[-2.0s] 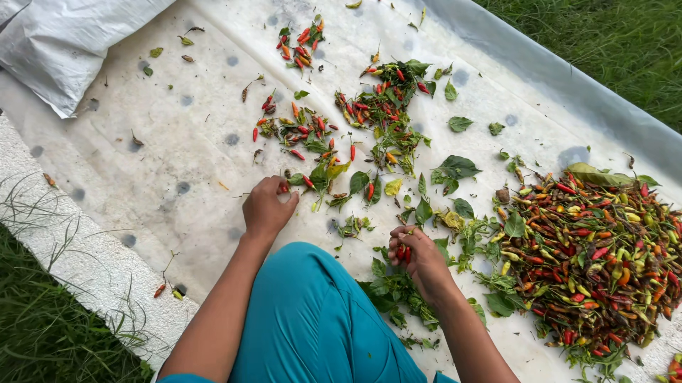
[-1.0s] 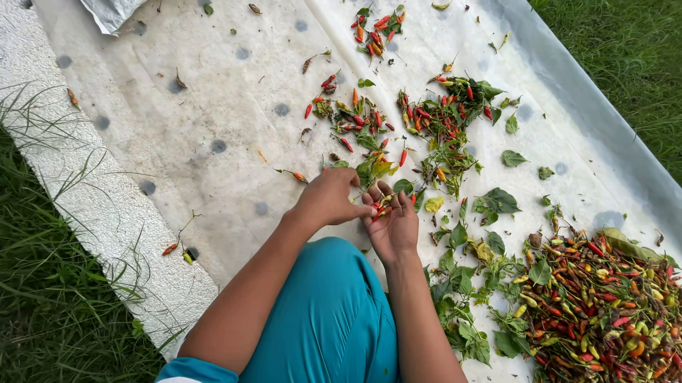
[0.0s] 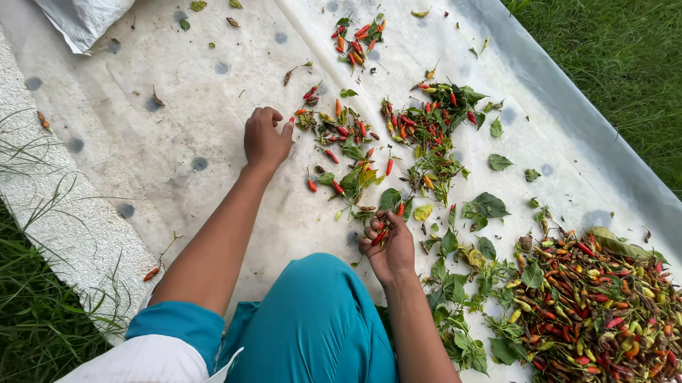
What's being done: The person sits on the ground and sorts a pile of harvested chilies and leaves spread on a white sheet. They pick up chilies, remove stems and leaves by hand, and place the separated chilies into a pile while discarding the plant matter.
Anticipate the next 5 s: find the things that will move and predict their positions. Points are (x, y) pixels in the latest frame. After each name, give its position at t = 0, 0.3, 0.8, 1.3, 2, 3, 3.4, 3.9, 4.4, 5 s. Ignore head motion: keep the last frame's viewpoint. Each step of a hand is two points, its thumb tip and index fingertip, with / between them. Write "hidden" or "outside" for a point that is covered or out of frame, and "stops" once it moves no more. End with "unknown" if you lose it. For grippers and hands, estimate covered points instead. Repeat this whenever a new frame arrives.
handful of chilies: (382, 233) (381, 237) (380, 239) (394, 206) (389, 221) (408, 219) (412, 221) (432, 220) (423, 225) (436, 222)
left hand: (289, 126)/(280, 121) (297, 138)/(295, 131) (335, 140)/(337, 136) (341, 138)/(344, 134) (330, 151)/(332, 139) (358, 122)/(349, 122) (386, 135)/(379, 135) (358, 131)/(353, 137) (373, 134)/(347, 135) (363, 161)/(364, 148)
right hand: (389, 212)/(378, 214) (387, 215)/(378, 216) (385, 218)/(377, 218) (408, 189)/(395, 187) (401, 205)/(390, 205) (423, 205)/(407, 203) (429, 206)/(412, 203) (450, 207)/(433, 202) (438, 211)/(422, 208) (454, 208)/(439, 203)

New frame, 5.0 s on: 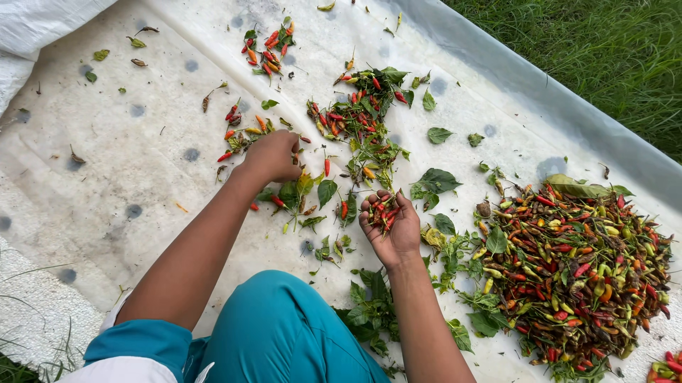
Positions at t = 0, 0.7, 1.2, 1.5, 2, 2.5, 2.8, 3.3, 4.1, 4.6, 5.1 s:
handful of chilies: (383, 213) (379, 219) (404, 204) (409, 218) (413, 227) (413, 228) (404, 228) (376, 234) (393, 229) (387, 232) (410, 226)
left hand: (295, 171)/(293, 157) (293, 161)/(295, 153) (351, 193)/(348, 195) (338, 210)/(330, 206) (335, 210)/(328, 205) (309, 217)/(306, 208) (298, 211)/(300, 204) (368, 233)/(375, 203) (303, 219)/(296, 209) (379, 226)/(370, 221) (404, 193)/(395, 203)
right hand: (397, 194)/(380, 194) (392, 202)/(376, 200) (420, 187)/(404, 185) (424, 201)/(409, 198) (429, 209)/(413, 206) (428, 211)/(412, 208) (419, 211)/(403, 209) (390, 216)/(370, 214) (406, 210)/(390, 209) (402, 212)/(385, 212) (429, 209)/(415, 206)

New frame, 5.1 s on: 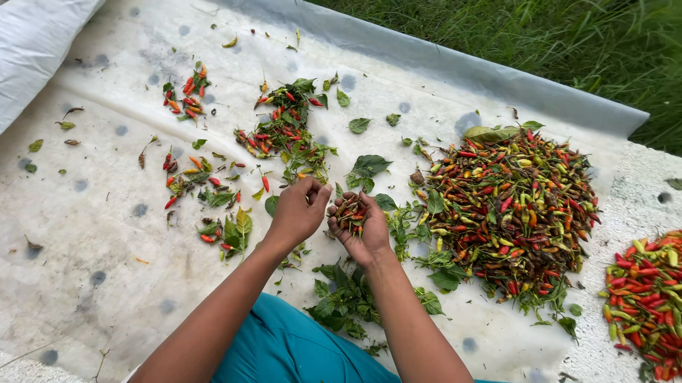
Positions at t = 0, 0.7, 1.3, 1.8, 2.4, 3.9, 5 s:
bunch of loose green leaves: (343, 298) (343, 298) (344, 297) (363, 271) (423, 230) (458, 232) outside
left hand: (326, 188)/(324, 199) (359, 202)/(353, 216) (332, 205)/(325, 217) (332, 208)/(329, 219) (407, 247)/(409, 220) (465, 240)/(434, 221) outside
right hand: (360, 194)/(347, 196) (515, 161)/(521, 154) (358, 324)/(345, 293) (384, 287)/(369, 264) (446, 223)/(441, 214) (452, 247)/(452, 231) outside

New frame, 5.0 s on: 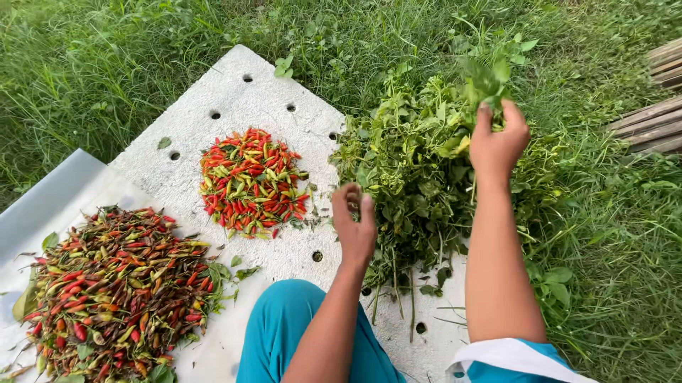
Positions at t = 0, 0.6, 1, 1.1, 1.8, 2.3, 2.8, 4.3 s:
bunch of loose green leaves: (485, 87) (477, 176) (468, 167) (468, 167) (468, 167) (468, 167) hidden hidden
left hand: (366, 196)/(359, 186) (408, 222)/(413, 206) (400, 215)/(400, 210) (398, 214)/(398, 212) (409, 219)/(407, 214) (408, 221)/(408, 214) stops
right hand: (483, 106)/(496, 100) (495, 145)/(500, 156) (398, 213)/(396, 213) (391, 214)/(393, 211) (421, 224)/(418, 219) (416, 216)/(409, 214) (479, 146)/(471, 154) (476, 167)/(451, 142)

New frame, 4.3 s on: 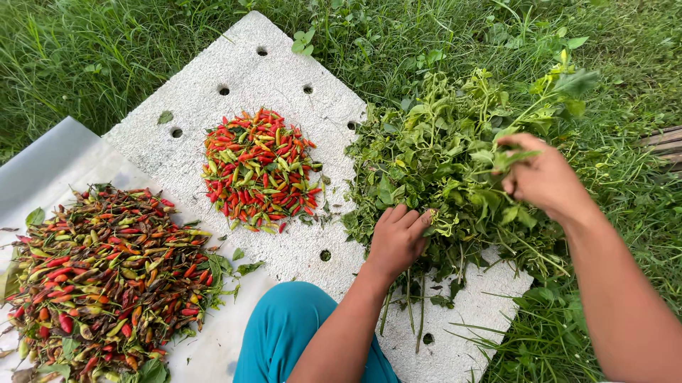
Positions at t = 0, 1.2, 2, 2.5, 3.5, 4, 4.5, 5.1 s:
long leafy chili stem: (538, 106) (530, 114) (530, 114) (530, 114) (534, 119) (565, 141) (565, 141) (555, 130)
left hand: (427, 226)/(431, 216) (429, 233)/(441, 216) (430, 241)/(439, 220) (430, 238)/(436, 217) (438, 237)/(445, 221) (445, 258)/(446, 236) (438, 262)/(439, 239) (440, 256)/(436, 237)
right hand: (520, 178)/(493, 147) (447, 183)/(453, 185) (479, 207)/(494, 223) (459, 203)/(447, 217) (465, 133)/(460, 123) (460, 185)/(471, 150) (465, 156)/(459, 130) (440, 146)/(439, 143)

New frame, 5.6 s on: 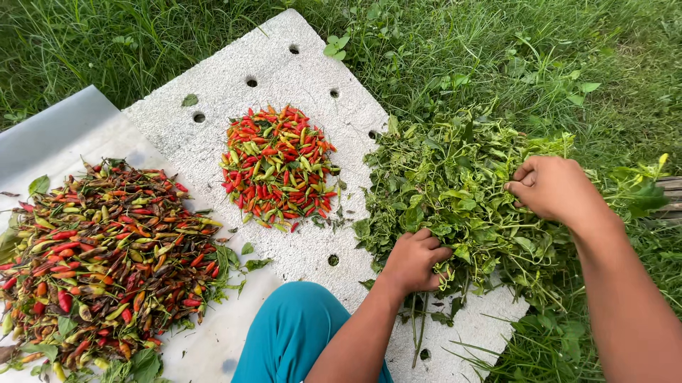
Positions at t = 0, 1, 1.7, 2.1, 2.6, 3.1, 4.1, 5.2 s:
long leafy chili stem: (629, 187) (576, 171) (576, 171) hidden hidden hidden hidden hidden
left hand: (446, 272)/(447, 257) (449, 269)/(446, 255) (451, 267)/(444, 255) (450, 265)/(446, 250) (446, 259)/(451, 243) (447, 264)/(442, 251) (445, 261)/(447, 242) outside
right hand: (508, 187)/(513, 188) (495, 166)/(482, 151) (414, 180)/(423, 184) (432, 188)/(444, 185) (440, 179)/(460, 182) (422, 165)/(430, 180) (396, 167)/(387, 171) outside

